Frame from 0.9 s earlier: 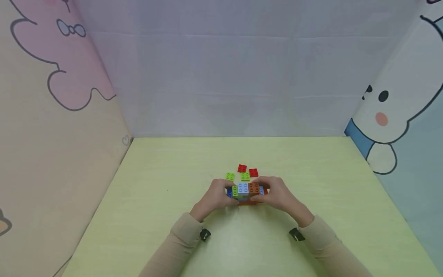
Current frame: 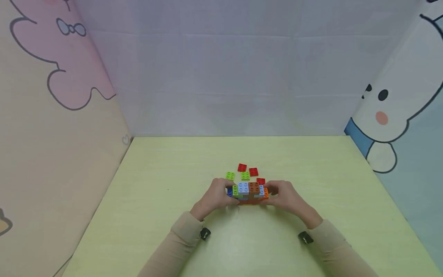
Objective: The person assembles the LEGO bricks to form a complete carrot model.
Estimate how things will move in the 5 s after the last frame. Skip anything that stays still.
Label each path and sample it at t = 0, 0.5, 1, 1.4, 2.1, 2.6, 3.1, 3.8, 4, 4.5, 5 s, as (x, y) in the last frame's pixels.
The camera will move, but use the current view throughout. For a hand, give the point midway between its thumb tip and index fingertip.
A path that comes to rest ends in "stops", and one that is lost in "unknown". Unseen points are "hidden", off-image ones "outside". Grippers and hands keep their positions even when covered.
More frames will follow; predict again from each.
red square LEGO brick: (261, 182) (261, 182) (261, 182) (262, 181) (269, 177) (264, 179) (261, 184) stops
right hand: (259, 197) (267, 191) (259, 182) (259, 183) (265, 178) (261, 180) (257, 186) stops

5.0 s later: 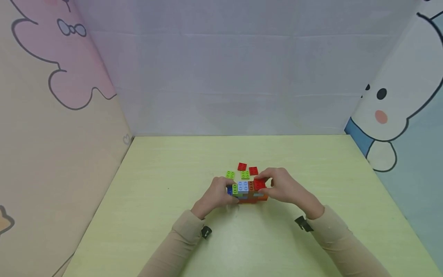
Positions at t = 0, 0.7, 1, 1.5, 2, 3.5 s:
left hand: (237, 195) (237, 196) (237, 196) (237, 196) (237, 196) (236, 185)

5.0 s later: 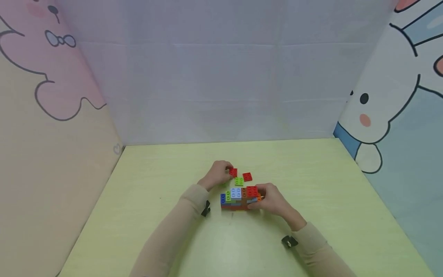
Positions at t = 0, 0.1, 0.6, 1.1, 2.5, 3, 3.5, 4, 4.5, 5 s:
red square LEGO brick: (233, 172) (231, 172) (227, 176) (228, 187) stops
left hand: (231, 172) (230, 172) (225, 177) (226, 188) (230, 188) (230, 188) (231, 188) (229, 193) (227, 200) (227, 201)
right hand: (245, 200) (245, 199) (244, 200) (244, 200) (243, 196) (243, 195) (243, 194) (243, 195) (243, 197) (254, 185)

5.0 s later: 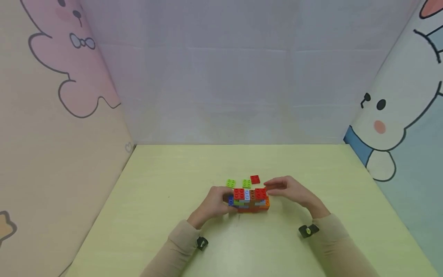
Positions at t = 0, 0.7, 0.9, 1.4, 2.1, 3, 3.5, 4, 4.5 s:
red square LEGO brick: (255, 179) (254, 180) (254, 179) (261, 177) (258, 180) (251, 193) stops
right hand: (263, 190) (253, 180) (251, 180) (257, 178) (253, 182) (247, 196) stops

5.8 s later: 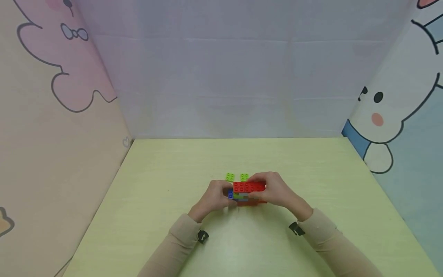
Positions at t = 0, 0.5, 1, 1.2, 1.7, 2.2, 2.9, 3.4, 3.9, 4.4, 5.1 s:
left hand: (236, 198) (235, 198) (235, 198) (236, 199) (231, 199) (225, 179) (230, 178) (226, 177) (221, 178) (228, 183) (233, 187)
right hand: (245, 190) (251, 193) (254, 196) stops

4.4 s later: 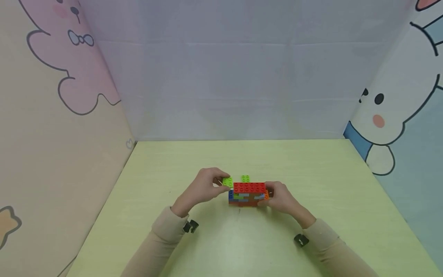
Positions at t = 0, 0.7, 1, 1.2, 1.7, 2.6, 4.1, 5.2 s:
left hand: (229, 184) (234, 188) (235, 187) (235, 188) (236, 188) (236, 188) (236, 198) (234, 199)
right hand: (255, 197) (255, 197) (255, 197) (255, 198) (255, 198) (255, 197) (254, 198) (250, 180)

